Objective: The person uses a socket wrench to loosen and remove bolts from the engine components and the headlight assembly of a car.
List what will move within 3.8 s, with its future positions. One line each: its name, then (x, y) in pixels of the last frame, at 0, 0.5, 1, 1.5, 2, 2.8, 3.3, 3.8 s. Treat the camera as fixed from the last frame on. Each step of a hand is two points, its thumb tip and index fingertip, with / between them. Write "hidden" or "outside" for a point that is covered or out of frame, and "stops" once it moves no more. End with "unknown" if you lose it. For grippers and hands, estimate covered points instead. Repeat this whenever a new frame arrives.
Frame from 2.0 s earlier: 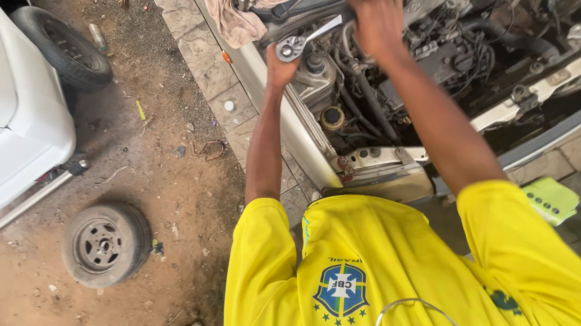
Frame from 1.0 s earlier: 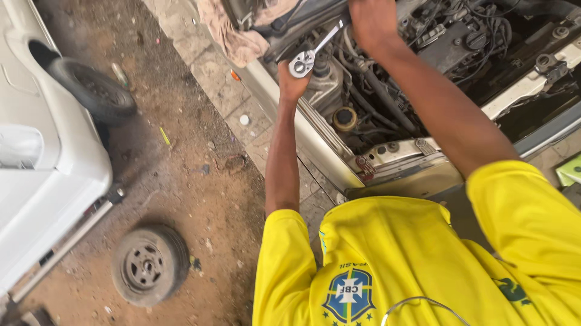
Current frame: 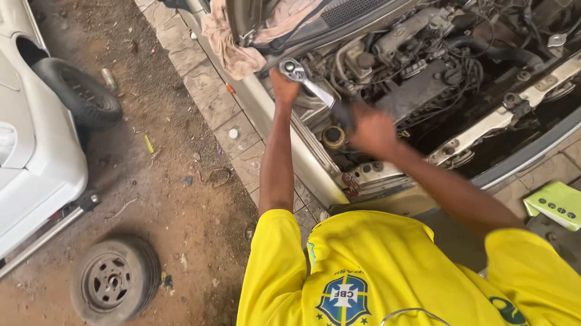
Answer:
chrome socket wrench with black grip and extension bar: (320, 92) (338, 59) (317, 111) (295, 53) (339, 106) (282, 115) (295, 111) (292, 95)
left hand: (296, 68)/(291, 61) (315, 84)/(310, 82) (326, 77)/(318, 67) (334, 92)/(325, 78) (317, 90)/(315, 83) (291, 78)/(295, 76) (319, 80)/(318, 72) (331, 83)/(325, 77)
right hand: (351, 121)/(353, 103) (372, 41)/(364, 23) (319, 165)/(323, 149) (295, 74)/(284, 52) (342, 112)/(359, 95) (289, 118)/(301, 98) (302, 111)/(312, 95) (303, 94)/(323, 85)

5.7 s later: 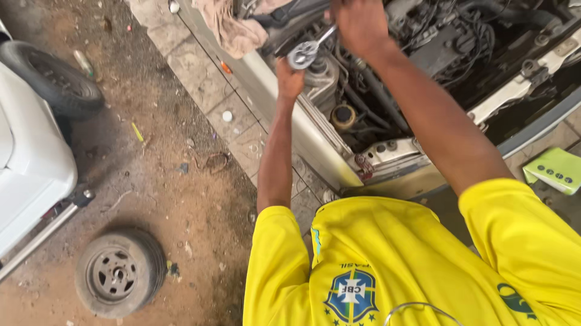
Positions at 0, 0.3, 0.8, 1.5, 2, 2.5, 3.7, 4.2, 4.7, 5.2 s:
chrome socket wrench with black grip and extension bar: (326, 35) (325, 81) (318, 17) (324, 51) (299, 80) (366, 153) (485, 214) (573, 191) outside outside
left hand: (303, 62)/(296, 50) (301, 49)/(303, 48) (300, 50)/(291, 41) (290, 40)/(289, 49) (277, 53)/(277, 56) (351, 124)/(347, 119) (462, 204)/(463, 194) (543, 184)/(541, 178) outside outside
right hand: (336, 19)/(343, 14) (340, 101)/(345, 82) (344, 5)/outside (332, 55)/(355, 36) (321, 106)/(327, 88) (363, 164)/(370, 161) (483, 215)/(490, 203) (579, 192)/outside outside outside

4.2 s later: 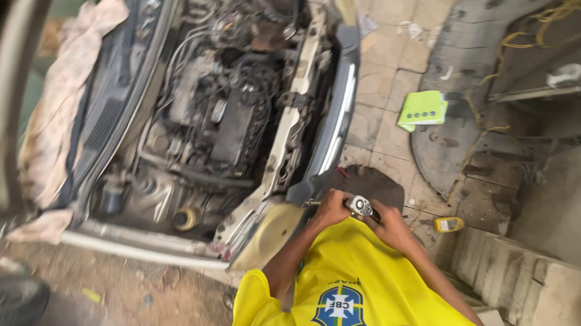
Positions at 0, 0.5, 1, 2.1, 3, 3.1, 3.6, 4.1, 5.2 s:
chrome socket wrench with black grip and extension bar: (369, 211) (463, 151) (456, 147) (510, 103) (464, 101) (457, 107) (439, 116) (431, 122) (424, 128)
left hand: (355, 204)/(356, 198) (429, 141)/(421, 142) (423, 126)/(420, 122) (480, 106)/(432, 100) (401, 83)/(406, 85) (391, 81)/(399, 83) (369, 95)/(384, 102) (365, 98)/(380, 106) (367, 98)/(373, 113)
right hand: (361, 218)/(368, 205) (471, 162)/(477, 151) (475, 169)/(461, 164) (554, 86)/(530, 83) (496, 96)/(501, 83) (489, 104)/(489, 90) (468, 107)/(474, 94) (455, 117)/(463, 106) (454, 98)/(461, 97)

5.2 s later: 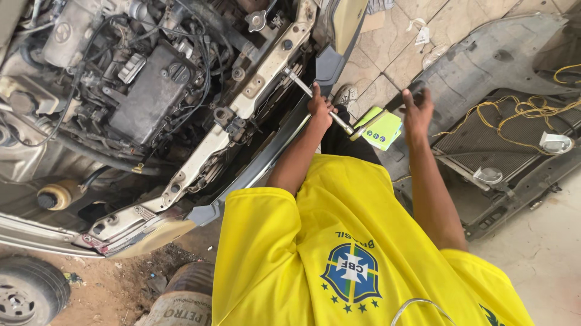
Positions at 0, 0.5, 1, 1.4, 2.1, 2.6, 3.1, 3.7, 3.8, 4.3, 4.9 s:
chrome socket wrench with black grip and extension bar: (374, 120) (372, 123) (367, 127) (369, 125) (370, 123) (357, 133) (367, 115) (349, 126) (344, 127) (360, 101) (352, 120)
left hand: (314, 81)/(322, 99) (318, 81)/(321, 100) (322, 88)/(318, 100) (323, 91)/(320, 100) (325, 83)/(326, 88) (321, 76)/(320, 83) (322, 67)/(321, 73) (319, 56)/(320, 61) (318, 55)/(320, 60) (316, 57)/(316, 64) (321, 51)/(318, 58)
right hand: (405, 91)/(414, 85) (403, 100)/(411, 94) (392, 112)/(400, 102) (398, 99)/(399, 96) (405, 101)/(405, 94) (373, 135)/(383, 126) (402, 95)/(405, 89) (349, 146)/(359, 135) (339, 155)/(346, 144) (396, 63)/(398, 59) (348, 135)/(358, 122)

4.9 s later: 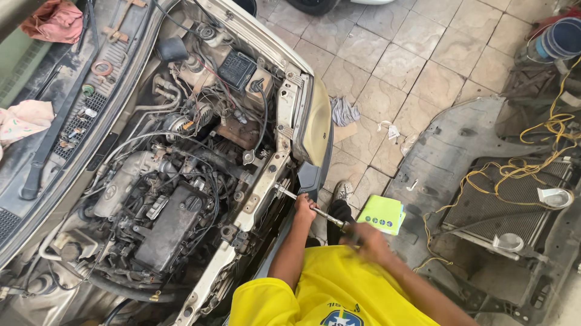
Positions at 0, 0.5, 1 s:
chrome socket wrench with black grip and extension bar: (349, 229) (356, 210) (355, 226)
right hand: (345, 240)/(348, 226) (366, 183)/(372, 182) (359, 227)/(361, 212)

